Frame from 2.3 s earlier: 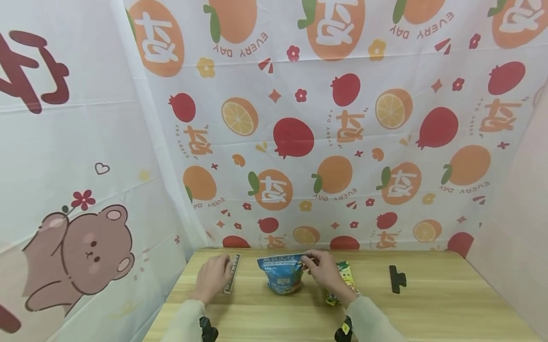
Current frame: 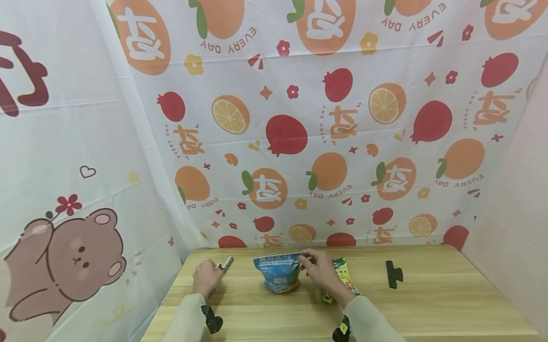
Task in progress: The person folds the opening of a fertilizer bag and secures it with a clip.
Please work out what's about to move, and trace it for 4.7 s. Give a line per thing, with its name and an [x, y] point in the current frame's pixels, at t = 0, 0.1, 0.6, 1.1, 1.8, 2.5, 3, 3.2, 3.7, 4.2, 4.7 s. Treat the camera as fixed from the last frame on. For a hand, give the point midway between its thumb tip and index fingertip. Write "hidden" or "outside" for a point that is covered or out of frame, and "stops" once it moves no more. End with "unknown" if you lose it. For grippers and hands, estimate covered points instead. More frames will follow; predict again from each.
long silver metal clip: [225, 266] [225, 266] [225, 269] [222, 259] [231, 254] [246, 248] [259, 251] [263, 251] [270, 252] [273, 253] [277, 253]
left hand: [202, 274] [202, 275] [203, 271] [203, 263] [213, 255] [227, 250] [240, 253] [243, 254] [251, 255] [255, 257] [261, 256]

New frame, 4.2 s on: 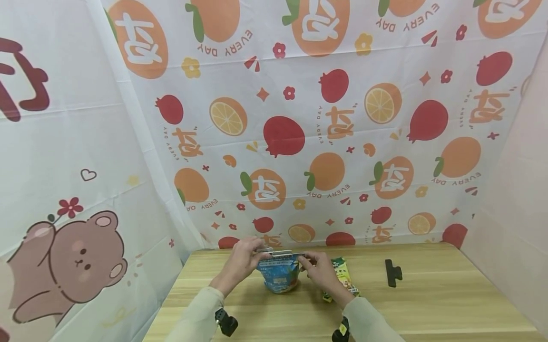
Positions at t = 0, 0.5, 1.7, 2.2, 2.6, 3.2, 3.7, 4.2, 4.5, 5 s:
left hand: [254, 257] [260, 256] [264, 258] [266, 257] [267, 257] [262, 256] [251, 266] stops

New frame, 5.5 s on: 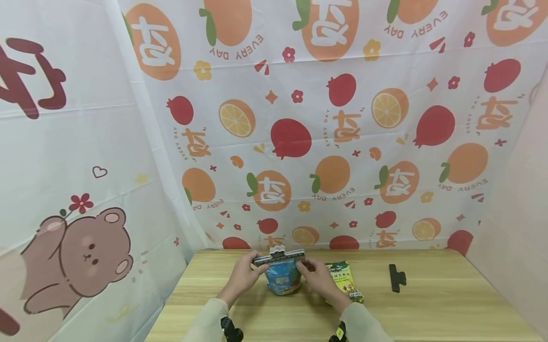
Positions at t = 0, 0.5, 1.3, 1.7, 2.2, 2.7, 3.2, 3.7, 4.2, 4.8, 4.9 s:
long silver metal clip: [278, 256] [278, 255] [272, 251] [271, 250] [265, 251] [265, 254] [264, 256] [262, 260] stops
blue fertilizer pouch: [283, 276] [282, 275] [278, 276] [277, 277] [272, 277] [270, 279] [268, 281] [266, 282] stops
left hand: [253, 265] [251, 263] [245, 262] [242, 263] [236, 265] [233, 266] [229, 268] [227, 271] [225, 273] stops
right hand: [282, 265] [281, 276] [276, 279] [275, 282] [273, 286] [270, 289] [270, 291] [267, 293] [266, 295] stops

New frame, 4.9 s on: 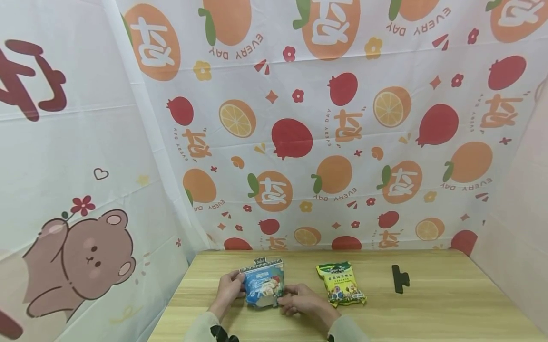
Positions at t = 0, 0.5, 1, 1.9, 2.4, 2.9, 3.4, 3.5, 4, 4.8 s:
left hand: [224, 275] [225, 276] [225, 278] [225, 280] [226, 281] [227, 280] [226, 281] [226, 282] [226, 276] [253, 258]
right hand: [265, 299] [266, 300] [265, 299] [267, 298] [266, 301] [266, 300] [266, 300] [265, 301] [268, 297] [282, 275]

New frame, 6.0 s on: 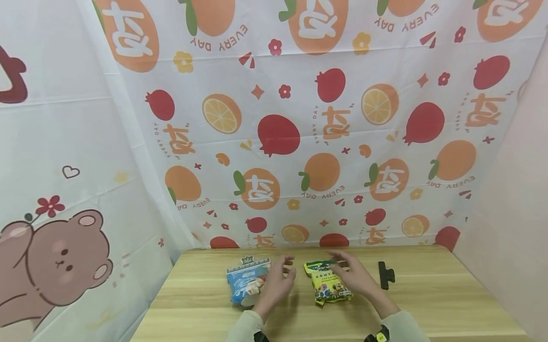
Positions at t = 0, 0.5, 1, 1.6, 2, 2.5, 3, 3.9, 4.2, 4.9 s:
yellow and green fertilizer bag: [327, 282] [327, 282] [327, 282] [328, 281] [327, 281] [327, 282] [328, 280] [327, 275] [326, 272] [325, 270]
left hand: [282, 266] [290, 272] [294, 274] [299, 274] [299, 275] [298, 274] [299, 270] stops
right hand: [316, 261] [325, 263] [328, 267] [326, 269] [324, 270] [323, 269] [326, 269] [326, 265] stops

